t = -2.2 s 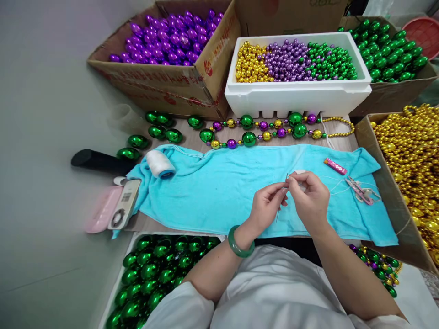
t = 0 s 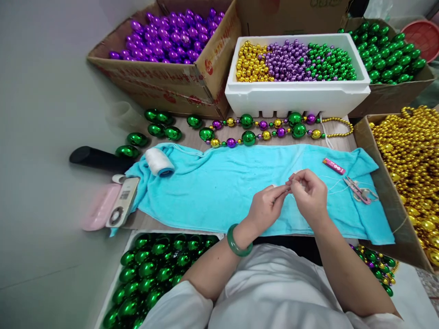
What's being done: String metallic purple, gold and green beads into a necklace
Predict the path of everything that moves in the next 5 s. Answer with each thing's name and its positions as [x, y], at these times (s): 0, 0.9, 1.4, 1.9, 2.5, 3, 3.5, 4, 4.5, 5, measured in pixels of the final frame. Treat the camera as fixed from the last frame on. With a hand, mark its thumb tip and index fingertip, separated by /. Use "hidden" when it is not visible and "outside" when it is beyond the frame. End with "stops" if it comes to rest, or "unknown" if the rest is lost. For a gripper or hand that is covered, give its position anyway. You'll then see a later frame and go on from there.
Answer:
length of thin white thread: [289, 184] [326, 168] [304, 194] [336, 181] [298, 204] stops
left hand: [288, 193]/[295, 189] [269, 175]/[281, 163] [284, 175]/[286, 172] [324, 177]/[323, 177] [324, 176]/[329, 173] [311, 176]/[317, 172] [306, 180]/[305, 177] [300, 175]/[301, 177] [307, 184]/[311, 183] [311, 183]/[309, 181]
right hand: [293, 182]/[293, 183] [406, 169]/[406, 175] [390, 174]/[390, 178] outside/[415, 168] [383, 165]/[333, 163] [320, 178]/[318, 164] [313, 178]/[315, 161] [312, 177]/[316, 160] [308, 186]/[310, 166] [366, 172]/[324, 157]

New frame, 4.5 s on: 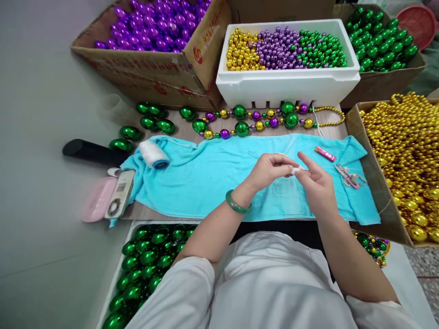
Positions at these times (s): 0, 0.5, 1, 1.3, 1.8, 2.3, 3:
left hand: [294, 168]/[299, 167] [298, 168]/[297, 166] [294, 171]/[294, 171] [295, 170]/[295, 172] [292, 176]/[291, 169] [297, 177]/[297, 176] [275, 156]/[285, 152]
right hand: [295, 169]/[298, 152] [347, 152]/[309, 141] [365, 159]/[322, 139] [355, 163]/[316, 138] [365, 160]/[336, 133] [300, 179]/[319, 139] [304, 173]/[326, 140]

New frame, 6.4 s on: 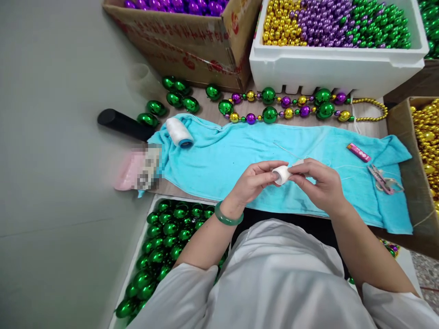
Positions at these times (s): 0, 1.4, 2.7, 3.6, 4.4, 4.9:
small roll of white tape: [281, 175] [277, 176] [265, 166] [296, 178] [307, 167] [301, 168]
left hand: [280, 178]/[286, 165] [280, 173]/[289, 160] [279, 160]/[288, 149] [294, 170]/[298, 160] [291, 168]/[286, 167] [296, 165]/[292, 160]
right hand: [291, 178]/[287, 175] [290, 178]/[285, 178] [300, 185]/[299, 173] [304, 160]/[298, 157] [306, 156]/[305, 149] [299, 158]/[302, 151]

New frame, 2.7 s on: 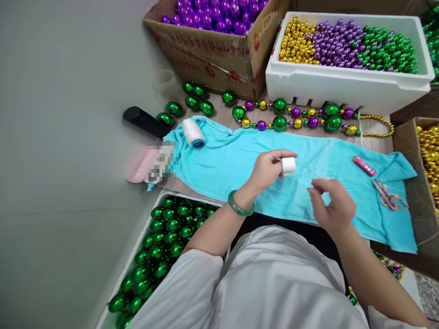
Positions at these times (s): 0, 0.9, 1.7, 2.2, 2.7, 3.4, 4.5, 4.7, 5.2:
small roll of white tape: [289, 165] [310, 169] [314, 166] [310, 166] [312, 167] [313, 166] [300, 178] stops
left hand: [288, 165]/[297, 156] [302, 176]/[305, 167] [299, 174]/[293, 173] [303, 172]/[299, 167] [299, 175]/[296, 165] [300, 177]/[298, 170] [296, 182]/[299, 172] [297, 180]/[299, 171] [294, 175]/[295, 167]
right hand: [307, 191]/[307, 178] [312, 167]/[306, 164] [313, 164]/[312, 158] [307, 165]/[309, 159] [309, 164]/[311, 159] [310, 165]/[313, 156] [300, 179]/[305, 183] [297, 177]/[300, 182] [299, 179]/[300, 182]

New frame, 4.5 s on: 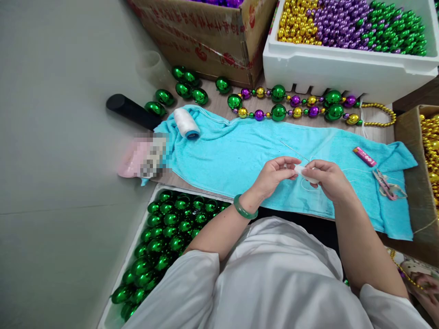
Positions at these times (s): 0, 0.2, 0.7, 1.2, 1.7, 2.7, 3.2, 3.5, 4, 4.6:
small roll of white tape: [301, 170] [300, 171] [300, 170] [306, 175] [301, 181] [301, 179] [306, 172] [305, 172] [317, 165] [311, 168]
left hand: [297, 174]/[300, 164] [298, 172]/[300, 162] [295, 166]/[295, 158] [276, 148]/[288, 147] [270, 146]/[289, 146] [290, 151]/[300, 147] [312, 167]/[309, 149] [304, 162]/[305, 143] [289, 156]/[300, 138] [307, 158]/[301, 133]
right hand: [301, 171]/[305, 175] [298, 169]/[300, 174] [299, 171]/[300, 174] [301, 166]/[302, 168] [298, 172]/[294, 171] [299, 173]/[298, 172] [299, 172]/[303, 164] [303, 173]/[304, 162] [309, 165]/[315, 151] [302, 177]/[321, 157]

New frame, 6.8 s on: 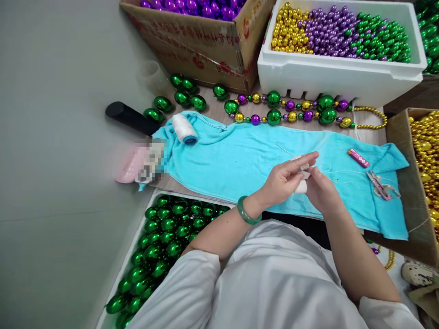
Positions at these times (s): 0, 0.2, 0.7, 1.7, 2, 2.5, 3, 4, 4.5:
small roll of white tape: [300, 186] [301, 182] [305, 185] [304, 181] [300, 177] [299, 176] [296, 177] [309, 167] [302, 185]
left hand: [306, 177]/[318, 154] [305, 173]/[311, 150] [303, 173]/[314, 154] [320, 187]/[317, 159] [306, 182]/[308, 154] [298, 193]/[300, 156] [298, 186]/[294, 156] [298, 181]/[295, 156] [292, 161]/[294, 145]
right hand: [308, 169]/[296, 170] [302, 175]/[300, 167] [302, 171]/[300, 169] [307, 176]/[303, 179] [299, 172]/[298, 173] [298, 168]/[297, 175] [291, 171]/[291, 173] [300, 167]/[304, 164] [290, 193]/[295, 178]

